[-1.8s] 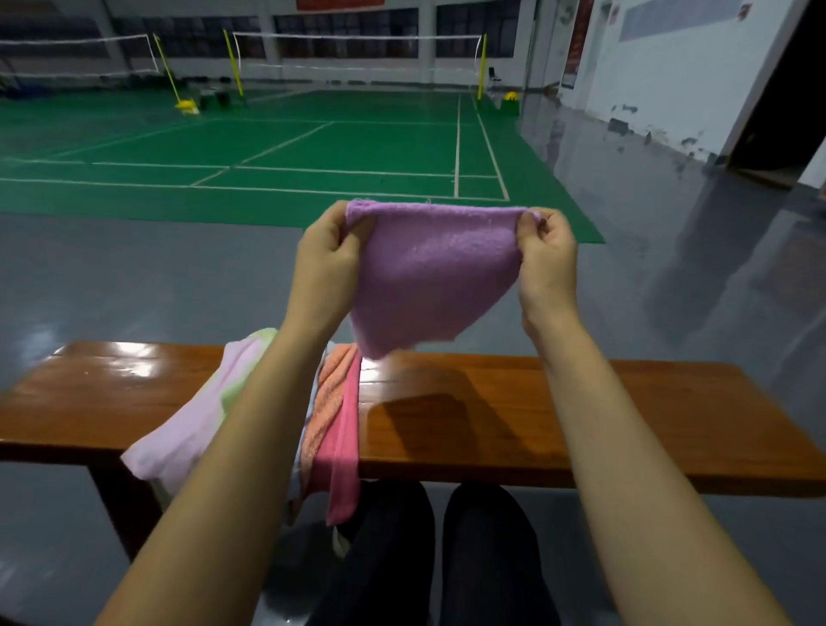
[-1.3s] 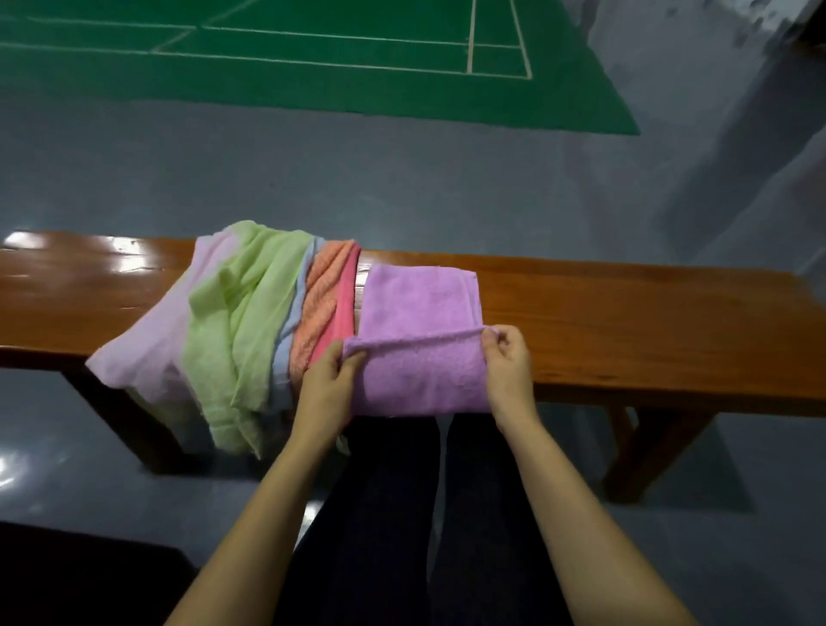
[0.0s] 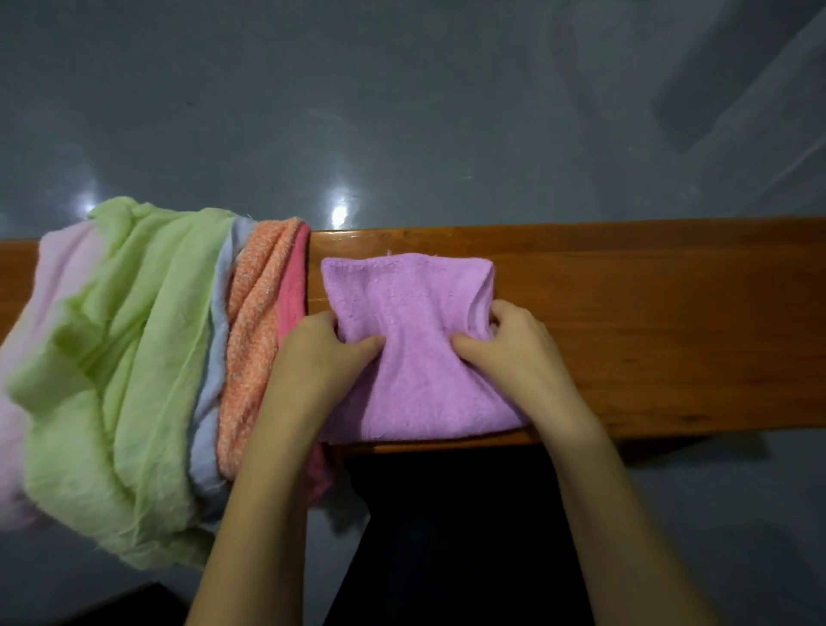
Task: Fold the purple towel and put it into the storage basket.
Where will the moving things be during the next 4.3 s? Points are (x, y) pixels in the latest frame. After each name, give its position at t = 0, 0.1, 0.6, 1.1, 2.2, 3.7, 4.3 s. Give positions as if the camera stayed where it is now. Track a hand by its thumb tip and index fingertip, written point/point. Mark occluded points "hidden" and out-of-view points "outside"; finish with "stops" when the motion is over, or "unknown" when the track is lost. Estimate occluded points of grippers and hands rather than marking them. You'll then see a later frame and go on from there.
purple towel: (416, 348) (428, 356) outside outside outside outside outside
left hand: (379, 331)/(353, 330) (403, 325)/(382, 325) outside outside outside outside outside
right hand: (455, 336)/(470, 331) (467, 335)/(475, 323) outside outside outside outside outside

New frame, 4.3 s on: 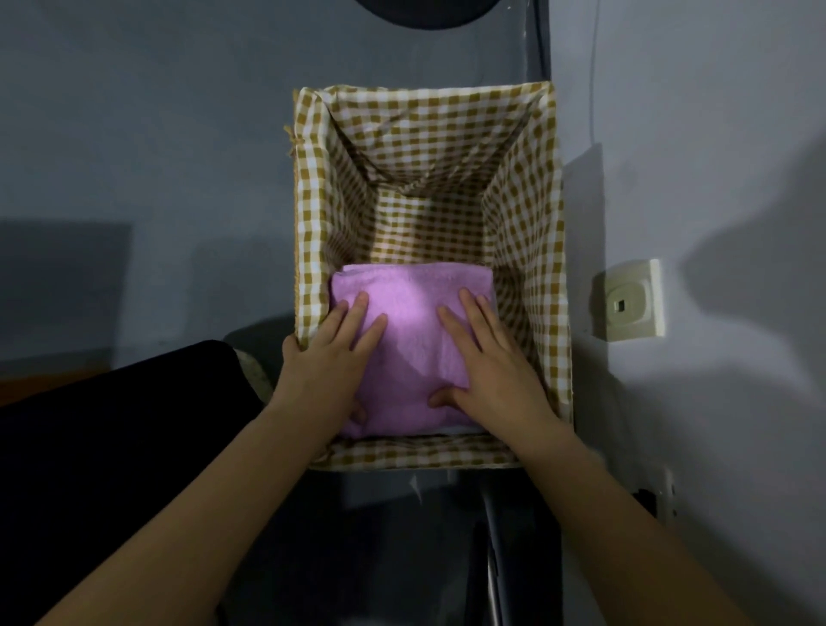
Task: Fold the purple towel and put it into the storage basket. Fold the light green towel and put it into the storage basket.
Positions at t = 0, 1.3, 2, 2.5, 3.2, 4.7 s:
purple towel: (412, 347) (311, 452) hidden hidden hidden hidden
left hand: (370, 410)/(384, 304) outside unknown
right hand: (425, 394)/(443, 299) outside/(101, 269) unknown

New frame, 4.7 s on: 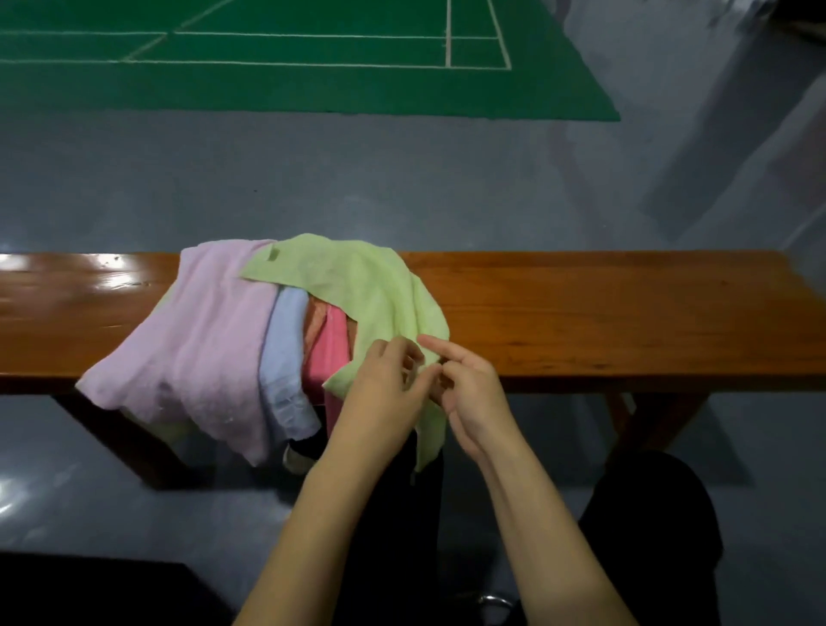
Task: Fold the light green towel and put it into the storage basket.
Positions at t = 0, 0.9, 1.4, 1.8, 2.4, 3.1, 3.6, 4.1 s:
light green towel: (381, 310) (371, 345) (397, 357) (390, 361) (405, 356) (425, 383) (463, 428) (437, 422)
left hand: (432, 361)/(418, 354) (402, 379)/(407, 368) (376, 380)/(378, 387) (357, 318)/(361, 329) (393, 348)/(378, 361) (409, 356)/(398, 369) (475, 389)/(467, 391) (447, 352)/(449, 323)
right hand: (441, 370)/(415, 340) (443, 373)/(459, 402) (493, 367)/(481, 368) (475, 366)/(473, 386) (489, 372)/(502, 386) (493, 387)/(504, 402) (462, 377)/(464, 392) (463, 375)/(460, 379)

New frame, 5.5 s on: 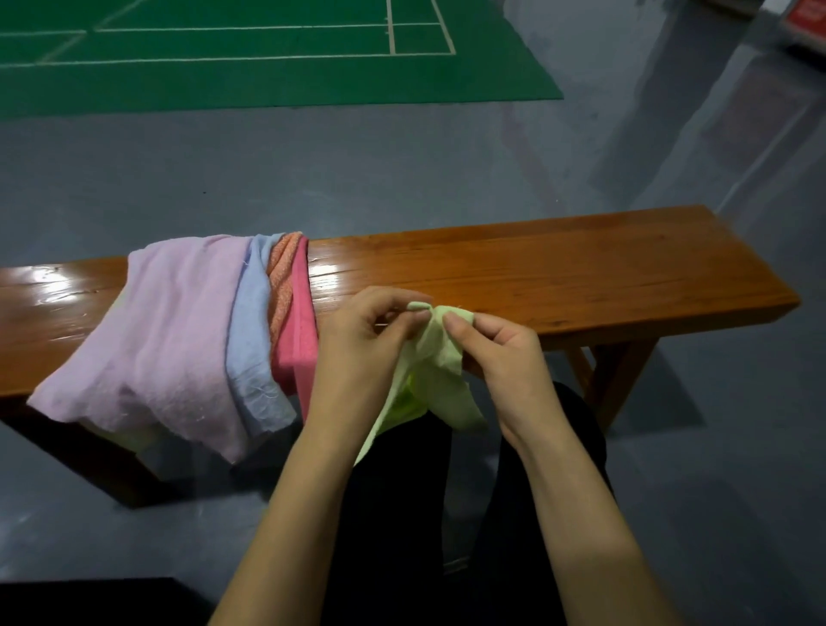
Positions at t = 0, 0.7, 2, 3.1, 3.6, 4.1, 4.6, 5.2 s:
light green towel: (426, 370) (449, 384) (419, 392) (407, 304) (404, 250) (404, 306) (413, 300) (406, 289)
left hand: (423, 312)/(436, 297) (456, 321)/(451, 320) (285, 374)/(281, 354) (193, 136)/(188, 142) (235, 255)/(251, 265) (332, 318)/(330, 320) (324, 268)/(308, 265) (327, 219)/(329, 220)
right hand: (447, 317)/(430, 323) (446, 338)/(430, 331) (565, 340)/(548, 335) (575, 120)/(557, 141) (574, 223)/(560, 222) (488, 304)/(491, 289) (353, 286)/(365, 290) (356, 280)/(366, 288)

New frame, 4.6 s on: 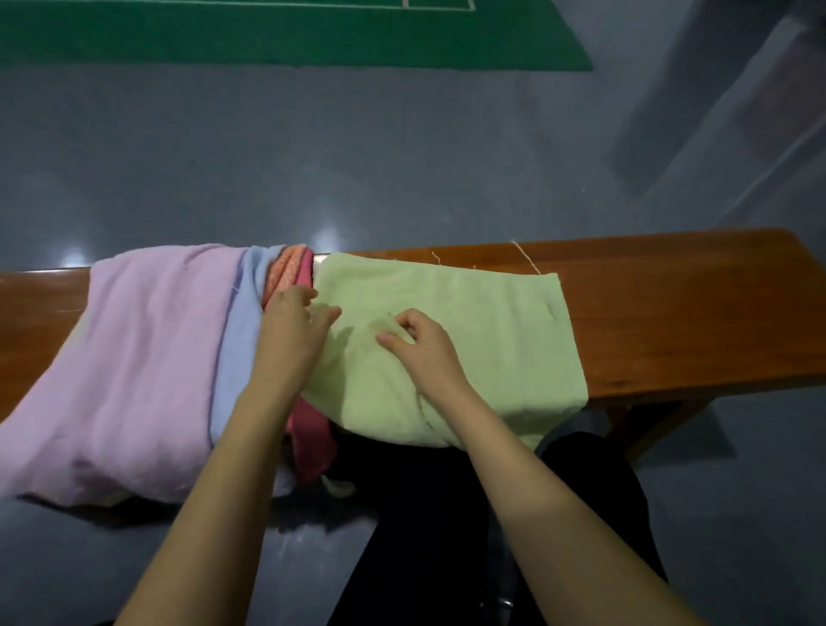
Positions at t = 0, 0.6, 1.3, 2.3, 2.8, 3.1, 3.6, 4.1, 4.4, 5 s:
light green towel: (445, 348) (439, 338) (489, 501) (519, 526) (519, 540) (594, 547) (549, 438) (465, 373) (436, 411) (423, 379)
left hand: (335, 304)/(315, 296) (341, 243)/(344, 244) (461, 405)/(465, 393) (388, 535)/(411, 534) (382, 528)/(361, 527) (421, 462)/(437, 463) (389, 141)/(420, 153) (393, 374)/(403, 364) (370, 411)/(382, 399) (363, 324)/(358, 323)
right hand: (372, 332)/(386, 336) (377, 325)/(388, 332) (466, 417)/(469, 418) (587, 417)/(603, 426) (616, 423)/(640, 437) (817, 350)/outside outside/(808, 125) (582, 341)/(574, 349) (525, 385)/(517, 390) (490, 312)/(494, 320)

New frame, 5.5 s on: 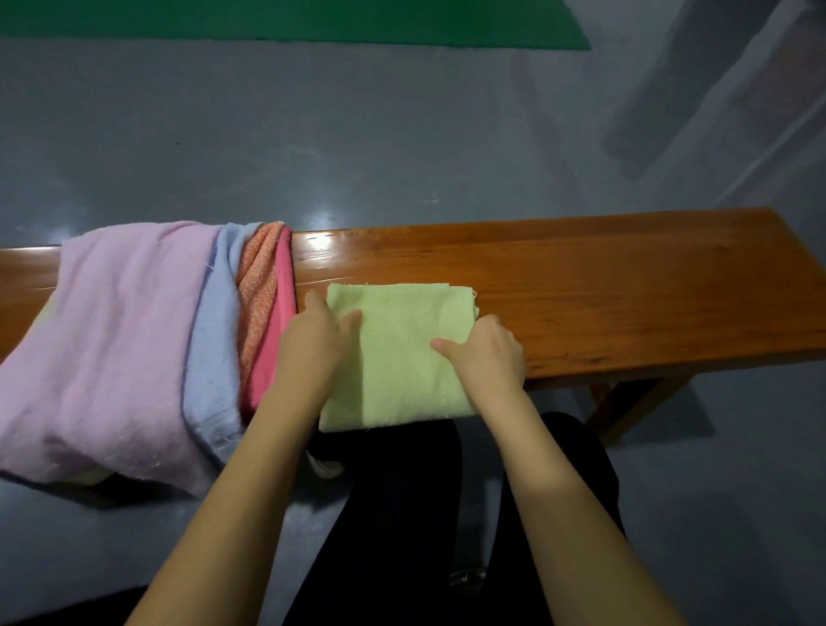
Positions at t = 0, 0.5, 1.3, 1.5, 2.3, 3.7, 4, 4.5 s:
light green towel: (398, 355) (405, 358) outside outside outside outside outside outside
left hand: (355, 309)/(323, 307) (365, 332)/(354, 339) outside outside outside outside outside outside
right hand: (432, 338)/(470, 341) (445, 322)/(443, 317) outside outside outside outside outside outside

